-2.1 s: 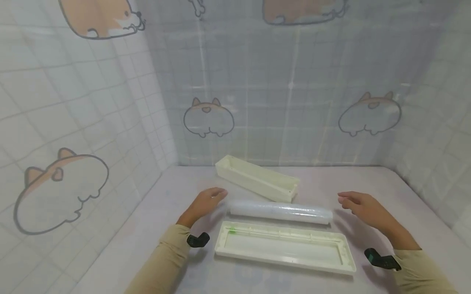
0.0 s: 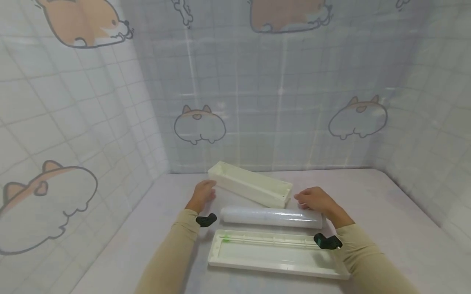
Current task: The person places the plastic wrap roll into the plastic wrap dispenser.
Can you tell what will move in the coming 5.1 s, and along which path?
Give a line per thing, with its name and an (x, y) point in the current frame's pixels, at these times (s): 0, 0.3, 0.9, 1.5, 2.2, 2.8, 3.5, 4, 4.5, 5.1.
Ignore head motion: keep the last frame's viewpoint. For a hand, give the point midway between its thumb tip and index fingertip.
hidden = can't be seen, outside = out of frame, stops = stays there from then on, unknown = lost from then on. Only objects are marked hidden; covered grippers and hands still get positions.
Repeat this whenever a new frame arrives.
left hand: (207, 184) (204, 181) (205, 179) (204, 177) (203, 176) (199, 174) (198, 176) (201, 176) (203, 176) (208, 179)
right hand: (292, 199) (291, 199) (285, 204) (282, 199) (281, 201) (282, 200) (286, 187) (288, 187) (294, 185) (299, 185)

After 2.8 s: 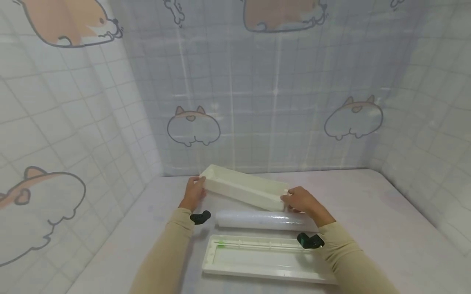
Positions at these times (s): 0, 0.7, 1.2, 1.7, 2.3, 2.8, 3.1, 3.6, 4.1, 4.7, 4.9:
cream plastic dispenser box: (245, 188) (244, 187) (247, 186) (250, 185) (255, 186) (257, 186) (259, 187) (262, 189) (264, 191) stops
left hand: (194, 178) (193, 179) (196, 179) (198, 179) (204, 182) (204, 183) (207, 182) (210, 186) (211, 190) (212, 193) (212, 194)
right hand: (279, 202) (283, 189) (285, 189) (291, 187) (296, 187) (298, 186) (301, 186) (304, 186) (303, 189) stops

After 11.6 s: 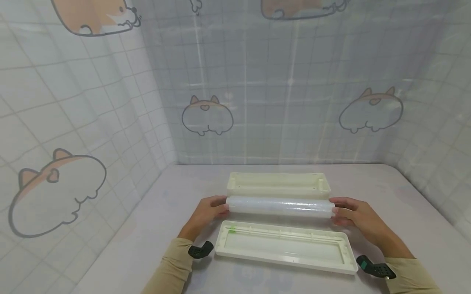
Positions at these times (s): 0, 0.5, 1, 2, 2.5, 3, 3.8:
plastic wrap roll: (280, 207) (281, 203) (281, 200) (282, 195) (282, 188) (281, 183) (279, 178)
left hand: (222, 204) (222, 199) (221, 196) (222, 192) (223, 183) (223, 179) (222, 176)
right hand: (327, 206) (328, 203) (330, 198) (330, 193) (331, 187) (329, 181) (323, 176)

